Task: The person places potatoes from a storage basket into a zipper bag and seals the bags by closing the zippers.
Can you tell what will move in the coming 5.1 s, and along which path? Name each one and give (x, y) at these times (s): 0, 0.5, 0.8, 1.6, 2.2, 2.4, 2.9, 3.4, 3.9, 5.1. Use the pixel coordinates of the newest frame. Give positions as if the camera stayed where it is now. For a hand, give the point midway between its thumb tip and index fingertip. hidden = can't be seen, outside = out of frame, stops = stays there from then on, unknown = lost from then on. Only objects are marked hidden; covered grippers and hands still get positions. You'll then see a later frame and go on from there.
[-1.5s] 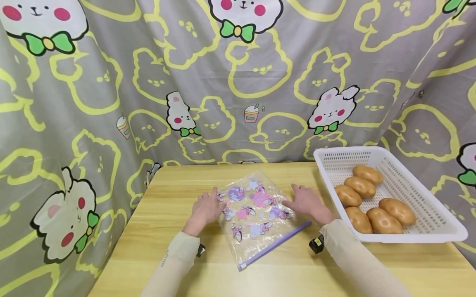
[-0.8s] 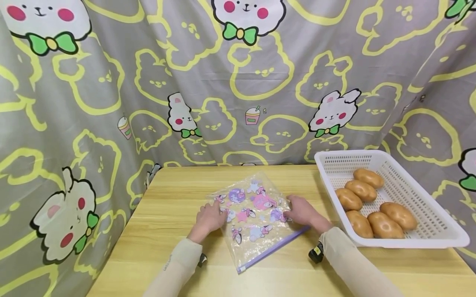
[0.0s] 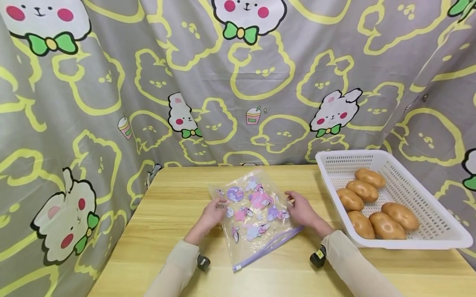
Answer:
clear printed zipper bag with purple zip: (253, 214) (251, 208) (248, 199) (239, 192) (240, 192) (241, 193) (247, 207) stops
left hand: (227, 206) (230, 213) (226, 206) (223, 199) (222, 201) (216, 202) (217, 202) (263, 212) (265, 222) (272, 221)
right hand: (289, 201) (287, 196) (290, 198) (284, 193) (279, 198) (282, 195) (282, 194) (279, 188) (277, 187) (274, 186)

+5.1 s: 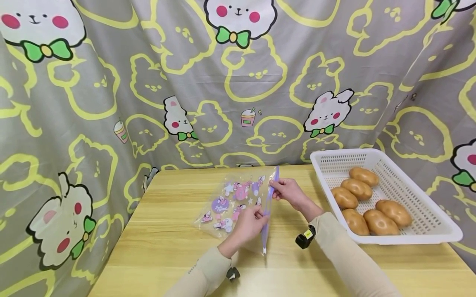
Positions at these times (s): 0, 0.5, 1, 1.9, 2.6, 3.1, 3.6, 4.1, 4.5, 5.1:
left hand: (268, 220) (266, 214) (259, 207) (251, 196) (241, 193) (238, 186) (232, 186) (227, 189) (226, 188) (232, 184)

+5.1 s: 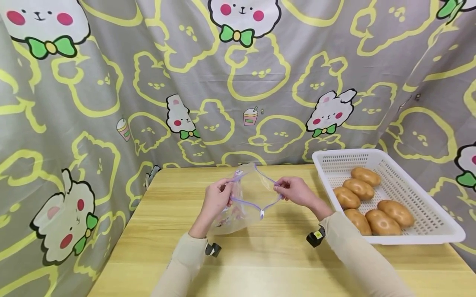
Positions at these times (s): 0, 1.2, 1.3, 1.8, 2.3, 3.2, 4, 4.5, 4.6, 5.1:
right hand: (276, 190) (343, 194) (347, 197) (352, 209) (352, 216) (352, 219) (353, 220) (356, 216) stops

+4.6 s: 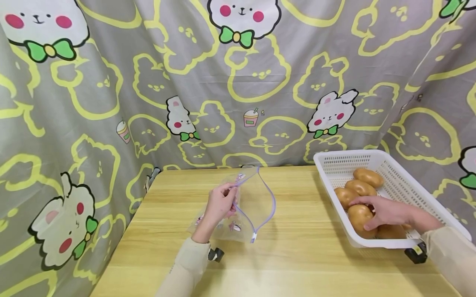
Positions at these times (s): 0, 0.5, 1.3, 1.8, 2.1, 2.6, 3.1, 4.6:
clear printed zipper bag with purple zip: (239, 210) (239, 210) (239, 212) (241, 211) (242, 211) (243, 210) (244, 208) (249, 204)
brown potato: (362, 221) (365, 220) (368, 212) (352, 197) (341, 193) (316, 190) (297, 187) (270, 199)
left hand: (238, 188) (239, 189) (240, 190) (241, 190) (242, 190) (243, 189) (244, 187) (249, 182)
right hand: (358, 217) (362, 217) (365, 207) (349, 196) (337, 192) (313, 188) (294, 186) (268, 197)

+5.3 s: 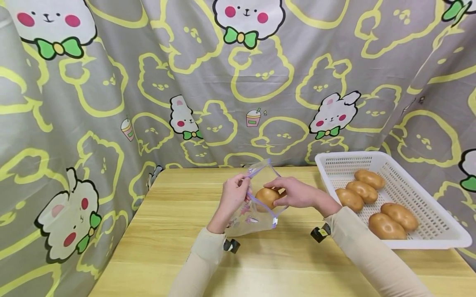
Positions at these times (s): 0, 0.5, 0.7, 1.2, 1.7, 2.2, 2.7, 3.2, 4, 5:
right hand: (269, 197) (270, 196) (271, 196) (279, 191) (319, 179) (340, 185) (345, 195) stops

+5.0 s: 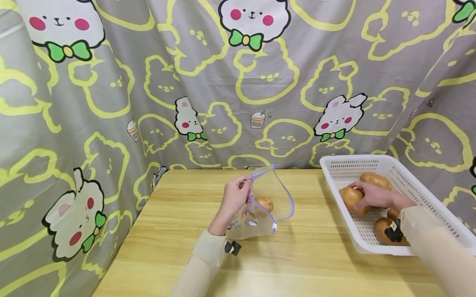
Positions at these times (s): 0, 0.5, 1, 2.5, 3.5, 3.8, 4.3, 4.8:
brown potato: (354, 200) (354, 184) (339, 179) (287, 195) (275, 201) (274, 200) (272, 208) (261, 211)
right hand: (353, 200) (354, 183) (337, 178) (287, 196) (274, 201) (274, 200) (275, 197) (284, 192)

